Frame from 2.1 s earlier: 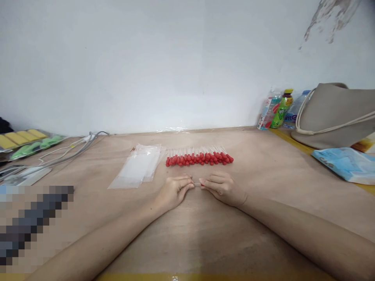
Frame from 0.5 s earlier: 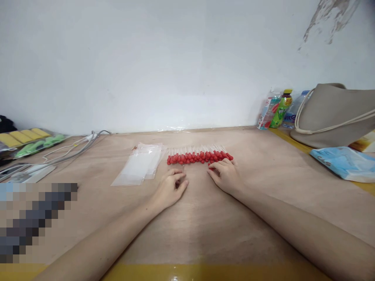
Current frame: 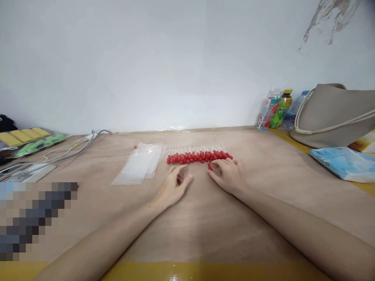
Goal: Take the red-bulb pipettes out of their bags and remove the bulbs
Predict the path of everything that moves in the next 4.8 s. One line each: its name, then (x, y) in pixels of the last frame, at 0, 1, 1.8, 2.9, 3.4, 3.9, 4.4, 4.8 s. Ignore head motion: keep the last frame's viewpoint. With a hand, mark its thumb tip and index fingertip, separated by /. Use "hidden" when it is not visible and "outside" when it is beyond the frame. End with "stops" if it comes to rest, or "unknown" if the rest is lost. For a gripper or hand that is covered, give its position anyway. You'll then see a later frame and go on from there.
clear glass pipette tube: hidden (174, 154) (203, 179) (203, 185) (204, 188) (206, 178) (200, 171) (190, 174)
red rubber bulb: hidden (183, 150) (190, 179) (193, 186) (192, 189) (174, 176) (159, 165) hidden
left hand: (190, 176)/(188, 167) (181, 154)/(181, 154) (193, 186)/(196, 170) (195, 185)/(193, 186) (193, 188)/(193, 188) (183, 185)/(187, 184) (161, 166)/(164, 162) (167, 169)/(166, 169)
right hand: (211, 170)/(212, 166) (217, 164)/(215, 159) (204, 180)/(202, 180) (202, 186)/(198, 184) (204, 189)/(197, 185) (212, 182)/(202, 179) (203, 172)/(200, 173) (189, 179)/(194, 180)

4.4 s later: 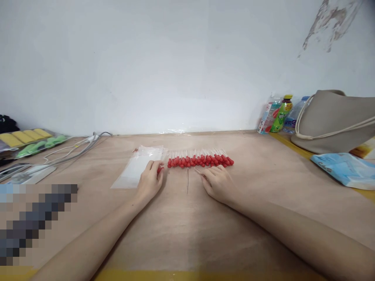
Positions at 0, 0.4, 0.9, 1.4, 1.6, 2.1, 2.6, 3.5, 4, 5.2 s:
clear glass pipette tube: (201, 175) (191, 179) stops
clear glass pipette tube: hidden hidden hidden (178, 161) (201, 183) (206, 187) (204, 189) (203, 198) (210, 179) (196, 175)
red rubber bulb: hidden hidden hidden (167, 163) (185, 181) (190, 186) (194, 188) (192, 198) (159, 167) (170, 174)
left hand: (161, 170)/(165, 165) (168, 173)/(167, 172) (180, 160)/(175, 162) (170, 166)/(170, 165) (181, 182)/(180, 181) (191, 190)/(192, 179) (195, 190)/(197, 187) (194, 200)/(197, 197) (160, 168)/(164, 165) (169, 174)/(172, 175)
right hand: (204, 177)/(201, 177) (190, 183)/(195, 184) (190, 186)/(195, 182) (212, 180)/(211, 168) (205, 190)/(204, 168) (203, 188)/(198, 184) (202, 191)/(195, 185) (210, 198)/(197, 194) (217, 182)/(209, 172) (191, 189)/(196, 183)

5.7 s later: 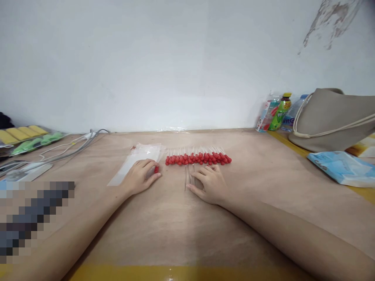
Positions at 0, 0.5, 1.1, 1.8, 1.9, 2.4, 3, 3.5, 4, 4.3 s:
clear glass pipette tube: hidden hidden (195, 162) (203, 184) (203, 185) (204, 188) (209, 174) (201, 166) (197, 174) (196, 174)
red rubber bulb: hidden hidden (180, 170) (190, 184) (191, 185) (194, 188) (172, 171) (154, 161) (157, 167) (158, 166)
left hand: (159, 173)/(159, 168) (168, 156)/(164, 160) (175, 173)/(174, 174) (193, 188)/(194, 180) (194, 187)/(195, 184) (194, 190)/(196, 190) (172, 174)/(174, 174) (159, 162)/(157, 160) (165, 166)/(164, 165) (177, 164)/(175, 163)
right hand: (189, 185)/(192, 178) (200, 187)/(201, 183) (209, 178)/(211, 160) (201, 186)/(198, 182) (201, 186)/(198, 183) (202, 191)/(198, 189) (212, 174)/(208, 171) (205, 172)/(203, 173) (191, 183)/(196, 178) (196, 182)/(200, 177)

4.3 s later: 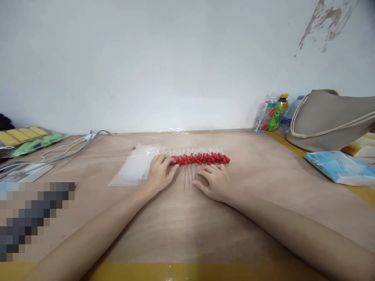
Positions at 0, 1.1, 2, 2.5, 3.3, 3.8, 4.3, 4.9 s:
clear glass pipette tube: hidden (201, 181) (202, 189) (202, 189) (201, 169) (196, 173) stops
red rubber bulb: hidden (187, 180) (190, 188) (185, 190) (157, 164) hidden hidden (157, 165)
clear glass pipette tube: hidden hidden hidden hidden hidden hidden (184, 155) (202, 180)
red rubber bulb: hidden hidden hidden hidden hidden hidden (173, 164) (188, 178)
left hand: (177, 165)/(175, 163) (182, 183)/(185, 183) (192, 190)/(192, 191) (185, 190)/(186, 192) (157, 159)/(156, 161) (174, 158)/(170, 161) (172, 166)/(172, 167) (188, 183)/(190, 175)
right hand: (195, 182)/(199, 177) (202, 185)/(197, 177) (200, 189)/(197, 189) (207, 190)/(200, 189) (204, 174)/(204, 175) (193, 181)/(196, 179) (210, 177)/(209, 170) (200, 180)/(200, 178)

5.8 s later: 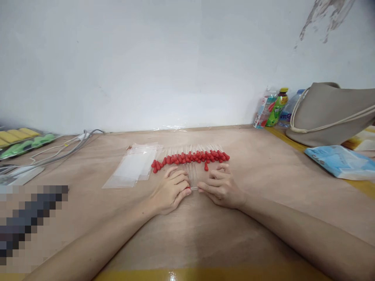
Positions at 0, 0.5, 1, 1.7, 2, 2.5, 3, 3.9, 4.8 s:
clear glass pipette tube: (201, 188) (204, 182) (203, 168) (197, 172) stops
red rubber bulb: (189, 189) (168, 168) (153, 153) (150, 161) stops
clear glass pipette tube: hidden hidden hidden hidden hidden (192, 158) (202, 177) (202, 184) (207, 170)
red rubber bulb: hidden hidden hidden hidden hidden (180, 169) (186, 177) (190, 185) (169, 171)
left hand: (189, 189)/(190, 192) (181, 184)/(179, 190) (153, 156)/(156, 150) (158, 158)/(156, 159) (171, 161)/(165, 161) (175, 173)/(174, 171) (186, 181)/(187, 173) (192, 187)/(191, 188) (168, 173)/(173, 174)
right hand: (202, 188)/(198, 186) (210, 182)/(204, 180) (207, 170)/(205, 171) (194, 183)/(196, 174) (200, 172)/(198, 169) (204, 171)/(204, 154) (201, 179)/(198, 176) (200, 187)/(200, 186) (213, 172)/(209, 169)

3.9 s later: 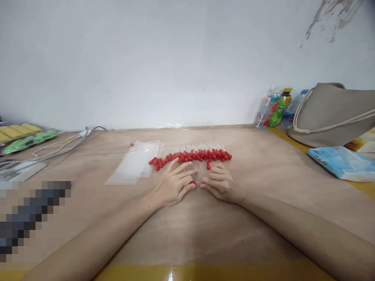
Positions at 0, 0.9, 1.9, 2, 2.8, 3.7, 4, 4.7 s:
clear glass pipette tube: (204, 183) (210, 168) (201, 171) (201, 171) hidden hidden hidden (202, 174)
red rubber bulb: (193, 183) (172, 169) (162, 155) stops
clear glass pipette tube: hidden hidden hidden hidden (155, 152) (204, 179) (204, 179) (210, 166)
red rubber bulb: hidden hidden hidden hidden (163, 149) (191, 178) (194, 179) (165, 156)
left hand: (194, 185)/(193, 186) (170, 171)/(175, 172) (157, 155)/(157, 158) (158, 155)/(158, 157) (160, 150)/(160, 155) (194, 181)/(196, 175) (194, 182)/(197, 179) (164, 160)/(168, 156)
right hand: (203, 185)/(202, 185) (215, 171)/(211, 168) (197, 184)/(199, 173) (198, 183)/(199, 172) (204, 172)/(203, 166) (202, 180)/(197, 176) (203, 182)/(197, 179) (216, 168)/(211, 163)

